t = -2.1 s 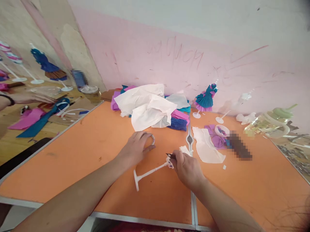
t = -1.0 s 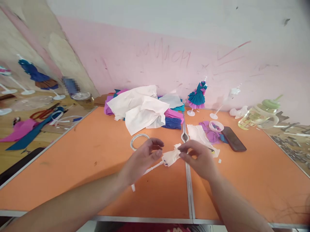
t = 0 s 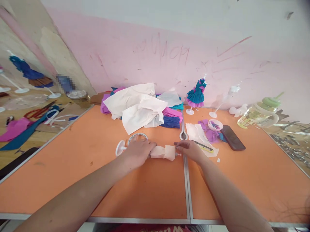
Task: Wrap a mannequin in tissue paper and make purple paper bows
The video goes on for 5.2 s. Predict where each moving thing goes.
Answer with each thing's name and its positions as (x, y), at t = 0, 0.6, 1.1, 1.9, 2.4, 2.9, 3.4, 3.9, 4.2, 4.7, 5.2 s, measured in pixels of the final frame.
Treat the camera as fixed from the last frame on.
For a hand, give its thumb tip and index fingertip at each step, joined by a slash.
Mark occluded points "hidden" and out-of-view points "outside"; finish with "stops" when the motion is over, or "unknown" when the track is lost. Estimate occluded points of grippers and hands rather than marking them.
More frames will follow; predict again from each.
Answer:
white mini mannequin wrapped in tissue: (161, 152) (167, 152) (169, 153) (168, 158) (167, 160) (167, 159) (167, 158) (167, 155) stops
left hand: (153, 154)/(154, 152) (167, 155)/(167, 145) (166, 153)/(166, 154) (163, 157)/(167, 158) (162, 157)/(166, 157) (163, 154)/(165, 154) (164, 153)/(166, 153) (165, 154)/(164, 151) (163, 150)/(166, 143) (161, 149)/(168, 150) (163, 147)/(167, 149)
right hand: (177, 147)/(176, 147) (175, 151)/(173, 151) (179, 146)/(177, 147) (175, 153)/(170, 149) (173, 157)/(166, 151) (175, 157)/(165, 151) (178, 157)/(167, 147) (173, 149)/(175, 150) (174, 148)/(176, 150) (172, 149)/(175, 150) (167, 158)/(168, 150)

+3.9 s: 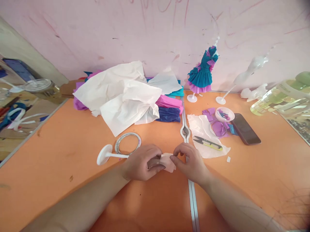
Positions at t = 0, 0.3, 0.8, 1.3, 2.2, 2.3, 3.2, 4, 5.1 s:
white mini mannequin wrapped in tissue: (165, 162) (163, 164) (163, 167) (163, 171) hidden hidden hidden outside hidden
left hand: (162, 164)/(161, 160) (159, 160)/(163, 150) (157, 156)/(166, 157) (160, 153)/(165, 155) (155, 167)/(156, 162) (154, 169)/(155, 166) (158, 175)/(160, 171) (160, 174)/(165, 161) unknown
right hand: (173, 157)/(176, 159) (174, 153)/(177, 156) (172, 153)/(175, 154) (165, 169)/(167, 156) (165, 185)/(164, 153) (166, 181)/(165, 156) (167, 177)/(165, 178) (164, 173)/(164, 161) (163, 177)/(158, 169)

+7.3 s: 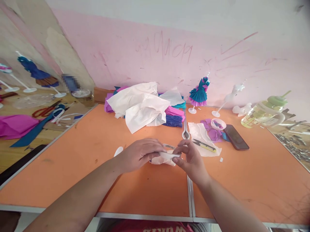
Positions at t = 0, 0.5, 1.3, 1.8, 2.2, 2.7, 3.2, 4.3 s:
white tape roll: (168, 151) (165, 150) (166, 149) (166, 149) (166, 150) (166, 149) (163, 157) (168, 146)
left hand: (157, 154)/(168, 152) (164, 159)/(166, 157) (163, 157)/(165, 156) (163, 160)/(169, 157) (161, 159)/(166, 158) (154, 139)/(154, 141) (161, 153)/(167, 149) (168, 158)/(169, 160)
right hand: (173, 158)/(177, 150) (170, 156)/(169, 155) (168, 157)/(168, 157) (167, 158)/(167, 157) (167, 158)/(167, 157) (168, 158)/(168, 157) (169, 163)/(166, 161) (174, 152)/(174, 155)

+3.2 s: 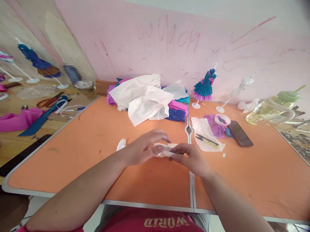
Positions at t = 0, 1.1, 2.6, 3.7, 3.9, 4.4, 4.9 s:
white tape roll: (167, 150) (173, 138) (169, 131) (171, 134) (171, 132) (175, 137) (175, 137)
yellow and black thread snips: (207, 140) (207, 140) (200, 139) (186, 145) (195, 146) (185, 147) (180, 145)
left hand: (165, 145)/(171, 142) (172, 151)/(173, 153) (168, 141)/(170, 143) (170, 144)/(173, 146) (168, 141)/(171, 143) (171, 143)/(175, 147) (172, 145)/(176, 148)
right hand: (173, 156)/(170, 153) (178, 145)/(178, 148) (195, 138)/(195, 127) (184, 148)/(180, 141) (189, 146)/(189, 137) (185, 146)/(181, 144) (181, 148)/(177, 146)

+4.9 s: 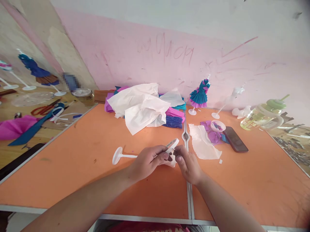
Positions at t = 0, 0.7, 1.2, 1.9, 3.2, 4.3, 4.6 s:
white mini mannequin wrapped in tissue: (170, 162) (170, 162) (170, 162) (170, 162) (166, 158) (171, 145) (171, 144)
white tape roll: (171, 146) (167, 144) (161, 139) (152, 134) stops
yellow and black thread snips: (176, 153) (178, 151) (175, 152) (176, 148) (190, 144) stops
right hand: (177, 156)/(174, 154) (178, 152)/(178, 154) (174, 153)/(178, 154) (175, 152)/(181, 151) (177, 152)/(176, 154) (173, 146)/(172, 148) (174, 146)/(170, 146)

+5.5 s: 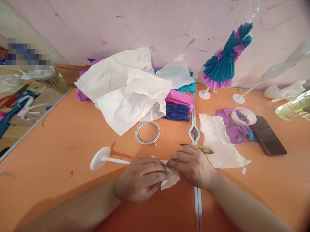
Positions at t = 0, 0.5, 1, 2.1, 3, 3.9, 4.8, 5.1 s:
white mini mannequin wrapped in tissue: (170, 176) (169, 175) (169, 175) (169, 174) (170, 174) (170, 176) (167, 183) (165, 183)
yellow and black thread snips: (203, 149) (203, 149) (203, 149) (203, 149) (203, 149) (203, 149) (187, 148) (200, 159)
left hand: (161, 176)/(169, 180) (163, 177)/(165, 168) (159, 169)/(166, 169) (160, 170)/(166, 169) (159, 170)/(166, 170) (164, 173)/(167, 169) (164, 184)/(169, 168) (162, 193)/(159, 177)
right hand: (175, 164)/(167, 165) (179, 165)/(169, 169) (179, 165)/(170, 171) (176, 168)/(168, 171) (181, 174)/(173, 166) (172, 161)/(172, 158) (188, 157)/(185, 159) (190, 192)/(185, 181)

